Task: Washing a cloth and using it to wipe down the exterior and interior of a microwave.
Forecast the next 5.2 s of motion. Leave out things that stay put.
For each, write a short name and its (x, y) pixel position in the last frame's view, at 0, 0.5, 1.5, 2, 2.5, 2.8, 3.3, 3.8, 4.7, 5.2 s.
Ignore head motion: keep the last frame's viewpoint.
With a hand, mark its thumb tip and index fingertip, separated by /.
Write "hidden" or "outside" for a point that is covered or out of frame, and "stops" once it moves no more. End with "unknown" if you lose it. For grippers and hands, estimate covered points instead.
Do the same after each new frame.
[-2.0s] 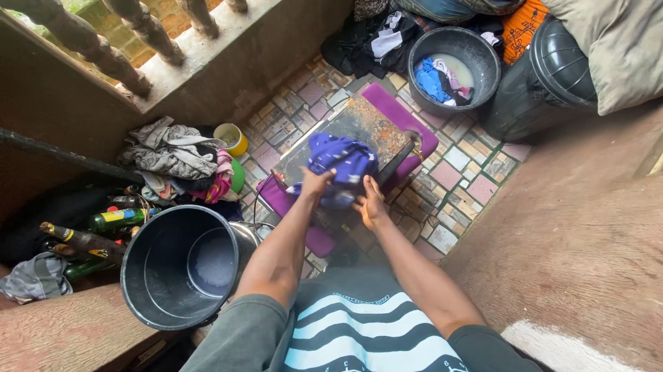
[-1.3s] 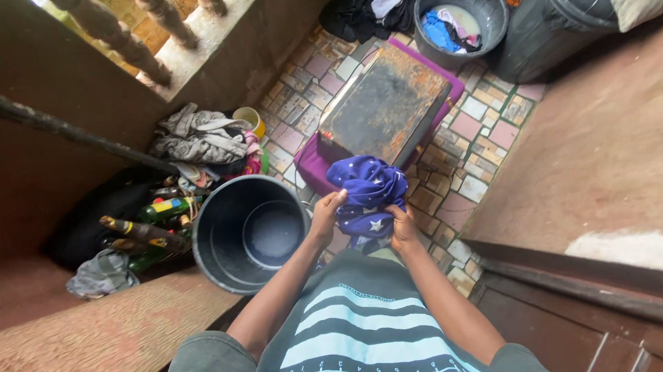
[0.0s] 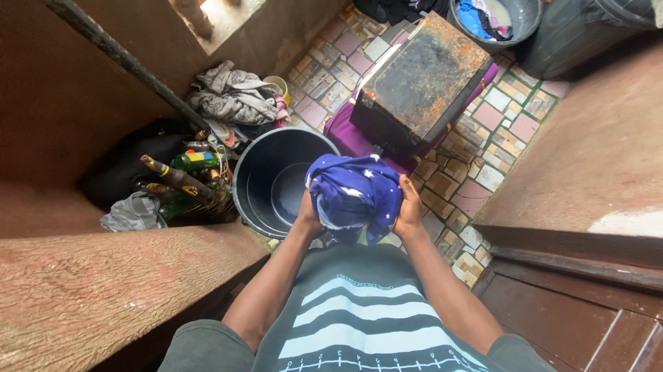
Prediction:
blue star-patterned cloth: (354, 194) (402, 195) (400, 203) (404, 207) (407, 204) (409, 207) (418, 212) (415, 203) (415, 214) (402, 202)
left hand: (320, 175)/(339, 172) (378, 195)/(380, 177) (381, 172)/(392, 172) (376, 170)/(387, 173) (386, 174)/(395, 175) (387, 178)/(396, 180) (390, 173)/(399, 177) (363, 145)/(370, 150) (386, 178)/(395, 178) (377, 184)/(391, 188)
right hand: (404, 175)/(393, 174) (418, 206)/(414, 196) (436, 205)/(412, 196) (444, 206)/(436, 192) (434, 216)/(437, 200) (430, 225)/(429, 207) (452, 220)/(455, 219) (462, 232)/(465, 221) (491, 225)/(476, 205) (410, 222)/(408, 211)

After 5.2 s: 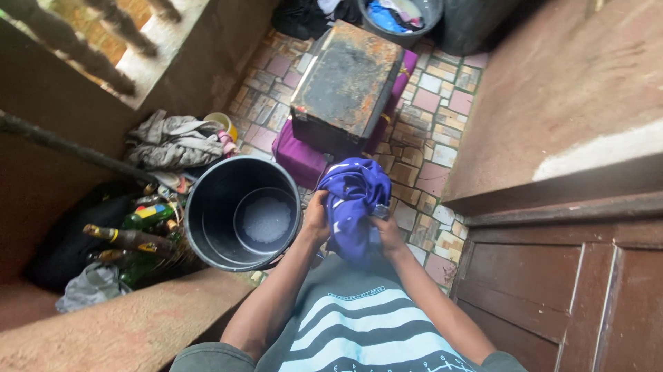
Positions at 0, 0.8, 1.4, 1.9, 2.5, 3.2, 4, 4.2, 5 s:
blue star-patterned cloth: (354, 203) (287, 200) (250, 202) (281, 221) (279, 235) (252, 224) (292, 214) (290, 215) (272, 212)
left hand: (326, 192)/(341, 192) (278, 205)/(263, 193) (245, 214)/(216, 213) (265, 221)/(259, 213) (267, 220)/(266, 221) (264, 213)/(276, 220) (254, 219)/(257, 220) (251, 214)/(260, 218) (274, 222)/(280, 222)
right hand: (367, 218)/(363, 209) (297, 210)/(289, 206) (254, 225)/(264, 196) (275, 226)/(274, 214) (274, 223)/(277, 219) (241, 224)/(250, 229) (291, 233)/(290, 233) (288, 237)/(289, 236) (259, 206)/(272, 206)

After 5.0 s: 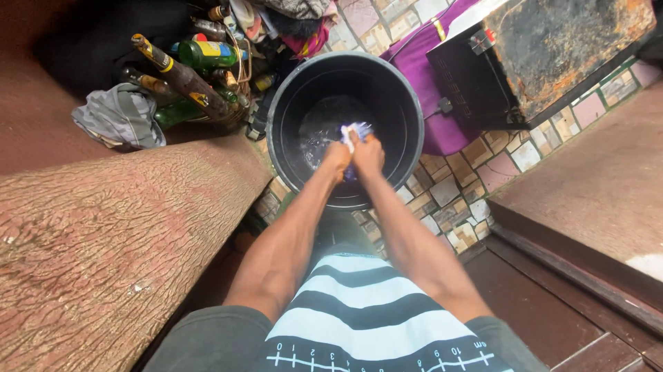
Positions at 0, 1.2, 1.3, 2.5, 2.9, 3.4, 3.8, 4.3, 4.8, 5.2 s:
blue star-patterned cloth: (353, 139) (347, 125) (343, 121) (342, 147) (363, 159) (338, 131) (353, 149) (341, 138) (342, 142) (343, 130)
left hand: (345, 148)/(351, 152) (351, 129)/(349, 146) (345, 126)/(346, 141) (333, 126)/(342, 135) (355, 139)/(355, 145) (341, 130)/(346, 137) (352, 131)/(358, 143) (335, 124)/(341, 137) (338, 134)/(343, 144) (339, 126)/(344, 146)
right hand: (351, 132)/(362, 137) (355, 131)/(357, 127) (352, 132)/(353, 130) (345, 140)/(338, 145) (355, 128)/(352, 136) (335, 161)/(344, 166) (354, 118)/(364, 125) (344, 134)/(342, 127) (341, 129)/(350, 138) (345, 134)/(347, 133)

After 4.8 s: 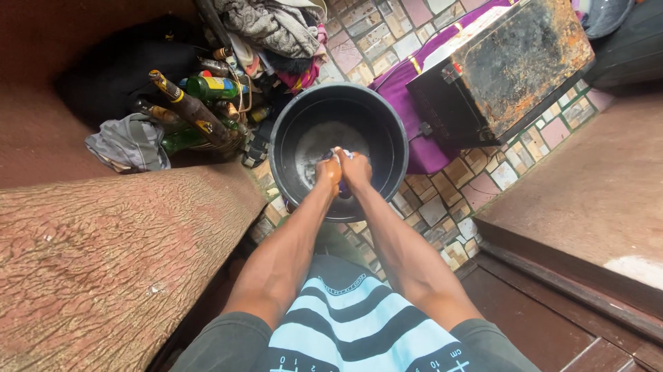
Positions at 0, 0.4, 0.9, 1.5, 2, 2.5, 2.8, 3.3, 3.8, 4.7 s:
blue star-patterned cloth: (339, 163) (340, 152) (340, 151) (336, 162) (339, 167) (345, 170) (346, 163) (350, 170) (357, 171) (351, 152)
left hand: (335, 156)/(339, 166) (335, 149)/(340, 167) (343, 154)/(348, 161) (334, 144)/(350, 155) (343, 150)/(353, 159) (340, 164)/(338, 177) (345, 178)/(332, 143) (357, 186)/(352, 165) (343, 181)/(338, 168) (363, 146)/(341, 130)
right hand: (338, 150)/(347, 159) (343, 155)/(344, 154) (348, 150)/(350, 160) (348, 162)/(348, 166) (346, 165)/(350, 172) (347, 165)/(345, 163) (349, 163)/(348, 164) (359, 146)/(355, 155) (376, 166)/(383, 163) (344, 171)/(352, 153)

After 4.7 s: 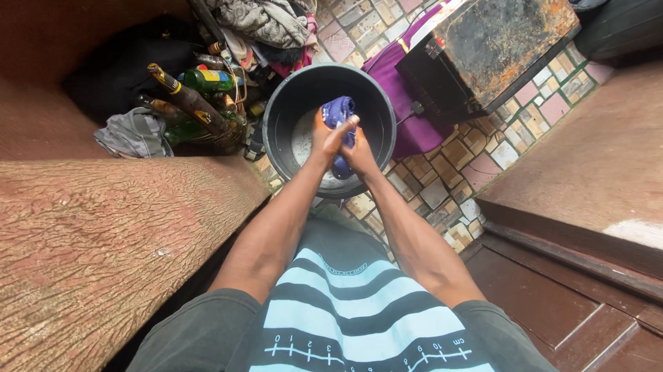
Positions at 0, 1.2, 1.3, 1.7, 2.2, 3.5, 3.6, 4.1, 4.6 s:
blue star-patterned cloth: (340, 126) (343, 154) (343, 155) (342, 164) (341, 152) (346, 141) (349, 142) (348, 139) (327, 128)
left hand: (350, 117)/(329, 105) (358, 152)/(357, 157) (357, 154)/(354, 156) (353, 153)/(341, 155) (351, 159)/(343, 163) (355, 155)/(355, 148) (357, 157)/(350, 146) (357, 160)/(352, 149) (331, 120)/(329, 115)
right hand: (335, 145)/(342, 128) (336, 124)/(333, 116) (334, 124)/(332, 120) (339, 120)/(341, 132) (354, 120)/(344, 128) (355, 140)/(343, 140) (357, 141)/(344, 143) stops

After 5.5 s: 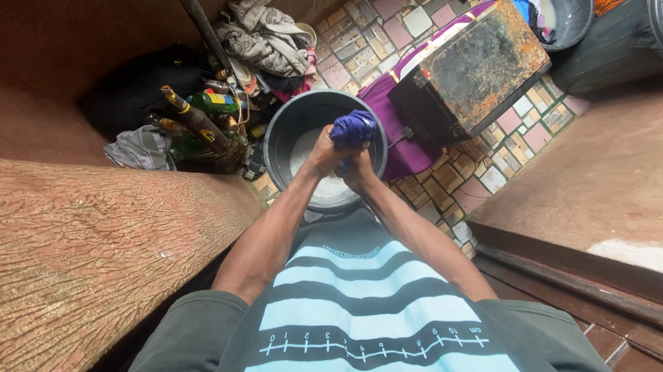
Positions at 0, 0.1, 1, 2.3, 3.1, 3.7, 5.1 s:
blue star-patterned cloth: (352, 131) (350, 128) (340, 150) (339, 147) (345, 137) (425, 172) (548, 216)
left hand: (365, 152)/(362, 143) (363, 148)/(362, 141) (347, 147)/(349, 146) (341, 156)/(337, 164) (339, 139)/(341, 129) (411, 166)/(421, 145) (549, 199)/(553, 189)
right hand: (353, 137)/(342, 138) (347, 138)/(343, 145) (353, 132)/(338, 126) (344, 121)/(338, 132) (348, 148)/(354, 132) (431, 174)/(448, 164) (579, 216)/(594, 207)

